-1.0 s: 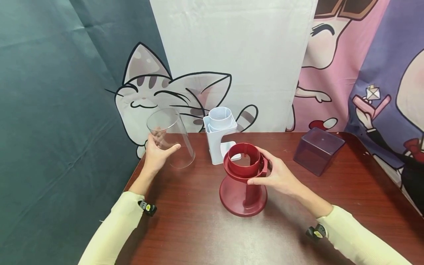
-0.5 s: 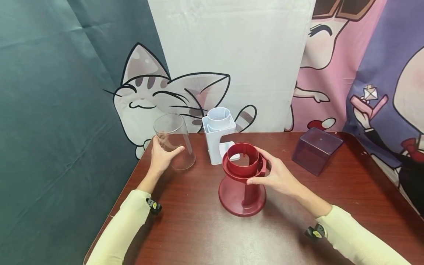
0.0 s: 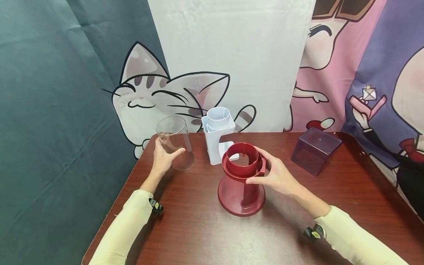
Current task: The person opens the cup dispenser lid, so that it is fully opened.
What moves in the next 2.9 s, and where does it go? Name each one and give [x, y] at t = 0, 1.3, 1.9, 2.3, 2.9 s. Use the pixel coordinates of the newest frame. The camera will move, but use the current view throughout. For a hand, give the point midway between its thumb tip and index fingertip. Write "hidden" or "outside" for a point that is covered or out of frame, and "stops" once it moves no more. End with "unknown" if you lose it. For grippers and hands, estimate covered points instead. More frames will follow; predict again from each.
red cup dispenser base: [242, 180] [258, 158] [263, 148] [265, 146] [265, 142]
right hand: [248, 163] [266, 141] [271, 132] [271, 129] [275, 127]

